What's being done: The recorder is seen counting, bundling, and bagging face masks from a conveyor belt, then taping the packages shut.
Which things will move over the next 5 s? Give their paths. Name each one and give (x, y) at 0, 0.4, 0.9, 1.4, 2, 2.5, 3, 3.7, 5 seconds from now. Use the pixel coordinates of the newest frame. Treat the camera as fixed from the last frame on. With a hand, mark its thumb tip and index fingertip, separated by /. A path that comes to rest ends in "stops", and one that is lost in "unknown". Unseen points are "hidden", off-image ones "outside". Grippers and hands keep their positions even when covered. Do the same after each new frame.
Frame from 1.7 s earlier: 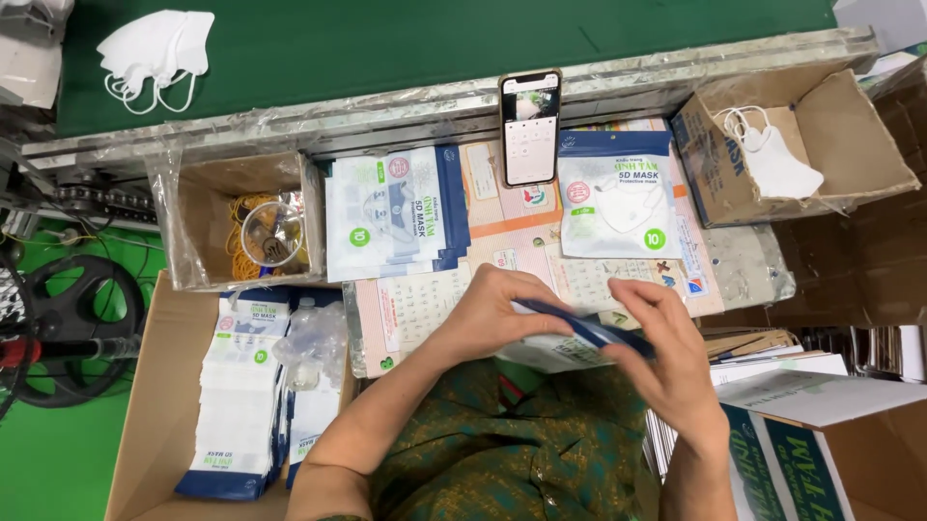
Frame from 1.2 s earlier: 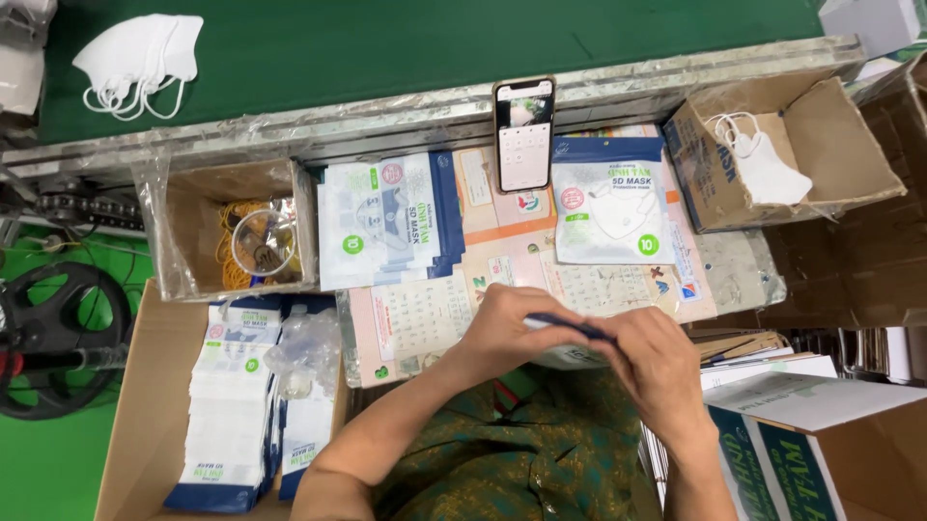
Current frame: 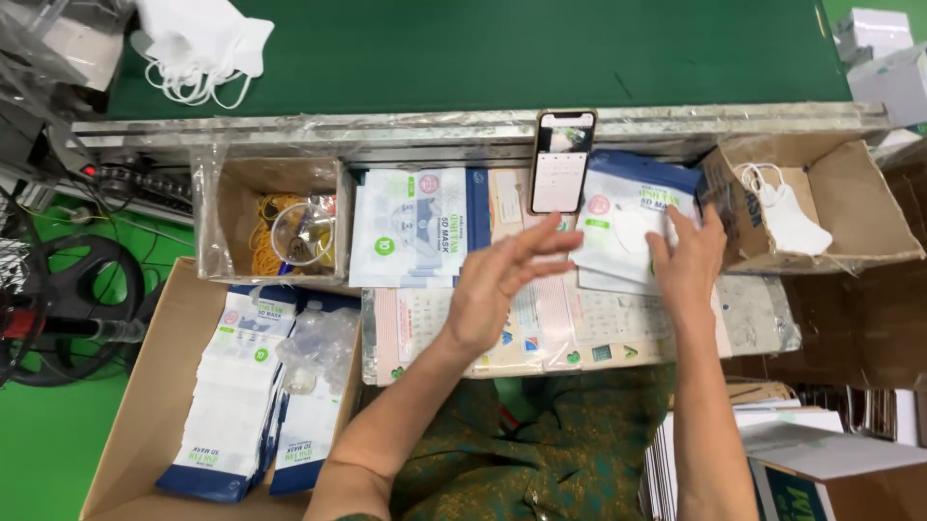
bunch of white face masks: (203, 43) (203, 43) (203, 43) (203, 43) (203, 43) outside (335, 11) (683, 305) (552, 309)
left hand: (508, 235)/(555, 212) (556, 290)/(572, 280) (565, 307)/(583, 305) (396, 220)/(414, 217) (424, 288)/(418, 244) (406, 54)/outside (350, 57)/(342, 35) (508, 306)/(519, 265) (527, 288)/(528, 269)
right hand: (652, 239)/(674, 207) (657, 272)/(663, 259) (626, 336)/(634, 329) (540, 324)/(544, 293) (437, 254)/(428, 226) (440, 264)/(436, 227) (503, 261)/(498, 243) (658, 307)/(682, 291) (550, 334)/(554, 303)

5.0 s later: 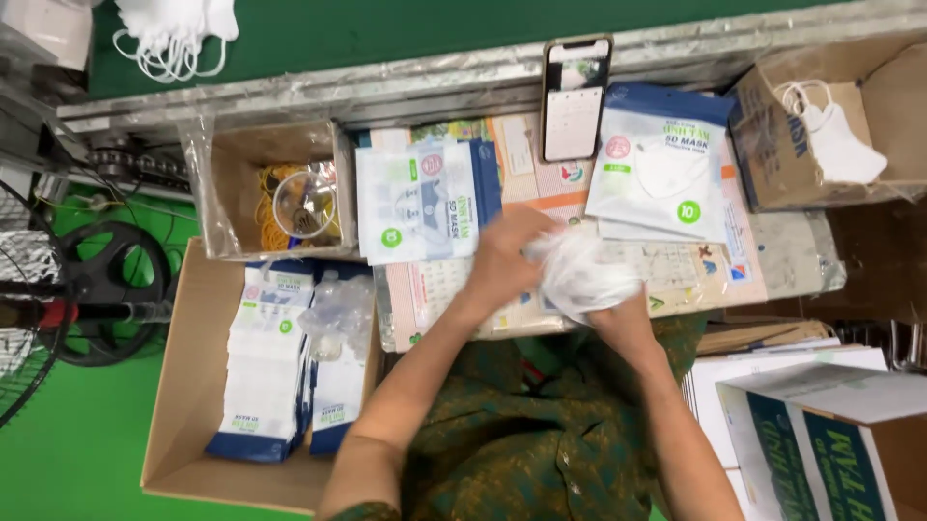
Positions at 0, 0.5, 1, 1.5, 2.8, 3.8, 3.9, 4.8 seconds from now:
white and blue mask pouch: (427, 200) (420, 197) (424, 186) (515, 179) (615, 306) (679, 139) (685, 151) (685, 151)
bunch of white face masks: (582, 272) (622, 268) (641, 262) (632, 224) hidden hidden hidden hidden
bunch of white face masks: (177, 26) (177, 26) (177, 26) (177, 26) (177, 26) outside outside (699, 259)
left hand: (552, 252)/(553, 231) (485, 179)/(474, 176) (477, 168)/(474, 172) (548, 208)/(552, 200) (631, 308)/(641, 290) outside outside (525, 291)/(539, 231)
right hand: (577, 300)/(581, 267) (587, 300)/(611, 257) (588, 290)/(617, 248) (584, 239)/(599, 211) (659, 328)/(676, 287) (695, 151)/(744, 109) (698, 151)/(745, 110) (683, 264)/(708, 238)

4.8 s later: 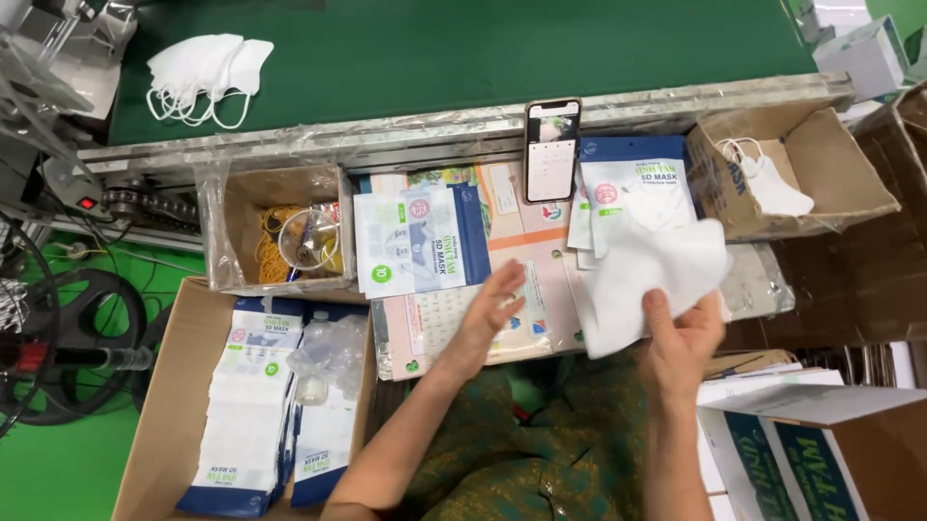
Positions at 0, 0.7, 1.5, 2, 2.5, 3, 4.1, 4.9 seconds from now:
white and blue mask pouch: (423, 240) (423, 240) (406, 244) (443, 249) (512, 237) (547, 305) (594, 244) (637, 190)
bunch of white face masks: (652, 282) (538, 347) (567, 290) (541, 281) (546, 305) hidden hidden hidden
bunch of white face masks: (207, 69) (207, 69) (207, 69) (207, 69) (207, 69) (207, 69) (207, 69) outside
left hand: (505, 317)/(514, 264) (537, 346)/(535, 304) (472, 229)/(456, 223) (482, 266)/(483, 265) (551, 288)/(537, 237) (569, 324)/(561, 289) (530, 195)/(527, 150) (373, 40)/(370, 27)
right hand: (641, 290)/(660, 267) (543, 337)/(542, 296) (544, 307)/(559, 275) (530, 306)/(545, 264) (561, 305)/(559, 279) (580, 321)/(576, 302) (595, 259)/(672, 205) (632, 204)/(645, 181)

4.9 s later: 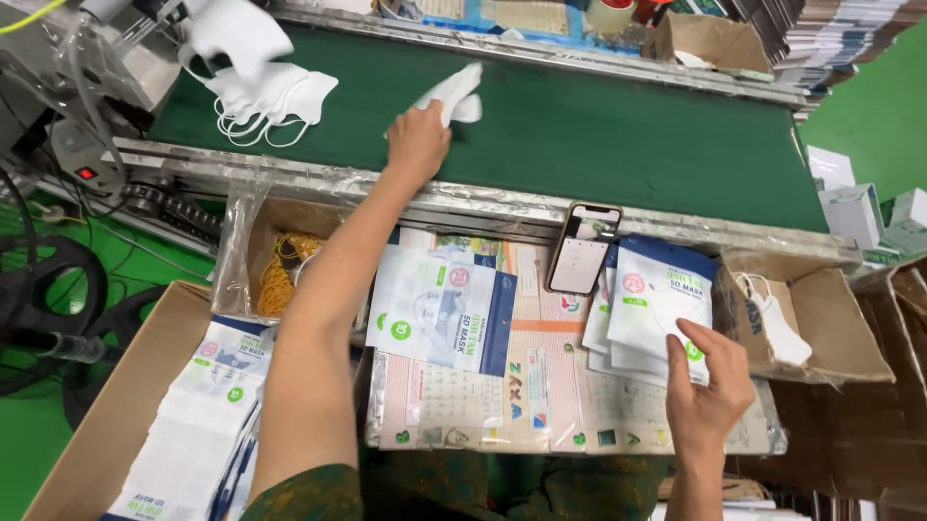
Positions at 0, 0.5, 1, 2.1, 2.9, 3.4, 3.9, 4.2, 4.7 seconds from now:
white and blue mask pouch: (440, 310) (440, 310) (440, 310) (440, 310) (527, 381) (593, 463) (582, 474) (597, 487) (600, 500)
bunch of white face masks: (449, 98) (625, 507) (620, 449) (587, 473) (601, 428) (621, 504) hidden hidden hidden
left hand: (439, 132)/(438, 120) (537, 409)/(548, 368) (587, 495)/(583, 423) (555, 455)/(579, 437) (526, 393)/(531, 377) (593, 484)/(595, 444) (612, 498)/(613, 458) (616, 504)/(611, 473) (623, 504)/(621, 491)
right hand: (669, 339)/(685, 320) (639, 459)/(638, 404) (618, 451)/(664, 425) (560, 450)/(577, 395) (563, 419)/(576, 395) (603, 484)/(606, 476) (612, 498)/(611, 483) (621, 512)/(618, 495) (629, 507)/(648, 512)

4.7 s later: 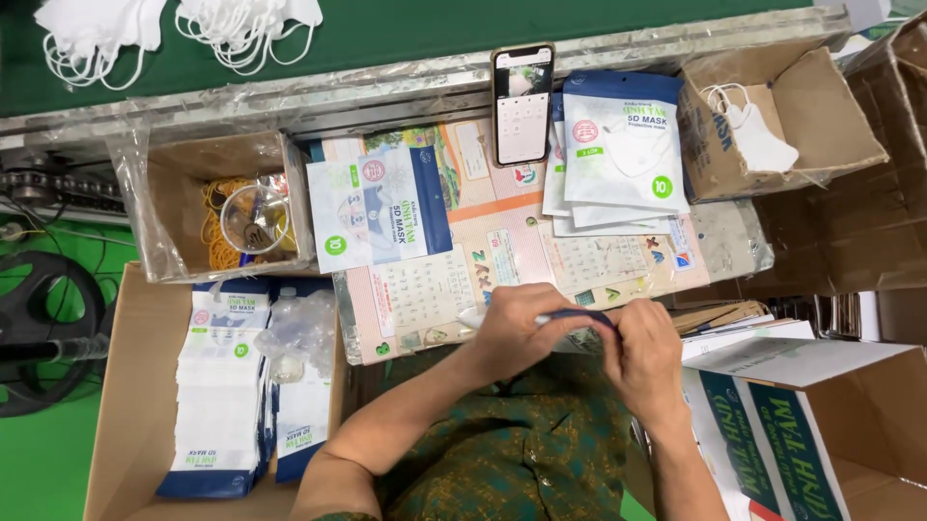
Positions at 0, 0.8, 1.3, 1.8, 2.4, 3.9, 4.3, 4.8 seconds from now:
white and blue mask pouch: (565, 324) (605, 135) (641, 261) (673, 275) outside hidden hidden hidden
stack of filled mask pouches: hidden (608, 152) (642, 235) (679, 259) outside hidden hidden hidden
left hand: (581, 319)/(579, 309) (588, 155)/(576, 161) (573, 282)/(566, 162) (626, 315)/(623, 183) (816, 447)/(860, 345) (341, 401)/(335, 418) (258, 403)/(257, 395) (275, 381)/(270, 383)
right hand: (593, 323)/(610, 323) (619, 152)/(666, 134) (608, 281)/(672, 211) (626, 290)/(655, 247) outside (647, 313)/(648, 306) (562, 318)/(572, 312) (497, 366)/(492, 360)

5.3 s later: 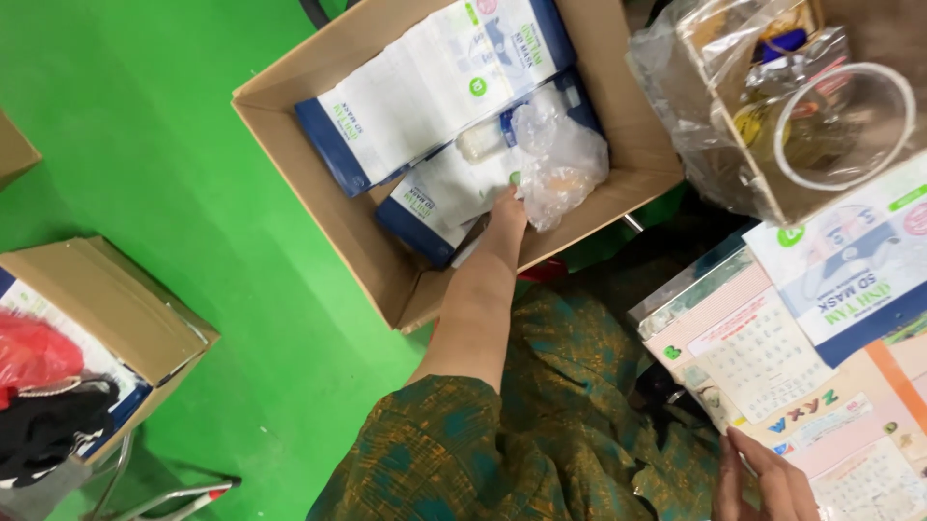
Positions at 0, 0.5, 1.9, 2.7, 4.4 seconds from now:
stack of empty mask pouches: (456, 191) (449, 191) (455, 216) (463, 207) outside
left hand: (508, 179)/(512, 179) (506, 171)/(510, 174) (439, 221)/(439, 229) (450, 218)/(448, 217) (836, 291)/(817, 273)
right hand: (730, 441)/(736, 439) (702, 428)/(710, 416) (698, 440)/(705, 429) (699, 437)/(705, 422) outside

